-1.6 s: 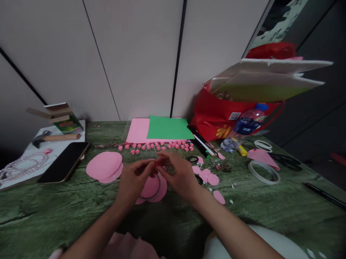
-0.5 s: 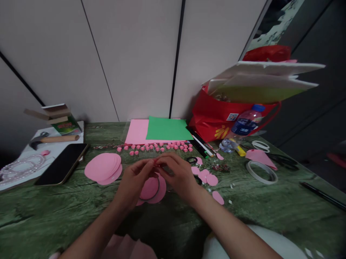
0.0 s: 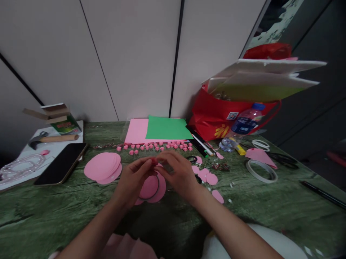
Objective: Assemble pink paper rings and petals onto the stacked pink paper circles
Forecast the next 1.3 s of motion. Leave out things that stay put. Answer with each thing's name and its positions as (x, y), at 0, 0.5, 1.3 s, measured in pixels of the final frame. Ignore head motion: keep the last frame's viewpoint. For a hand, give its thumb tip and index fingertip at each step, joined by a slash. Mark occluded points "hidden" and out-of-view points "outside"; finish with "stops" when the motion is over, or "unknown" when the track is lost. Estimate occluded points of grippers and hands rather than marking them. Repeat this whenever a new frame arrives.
right hand: (157, 166)/(155, 162) (156, 166)/(156, 167) (194, 149)/(193, 148)

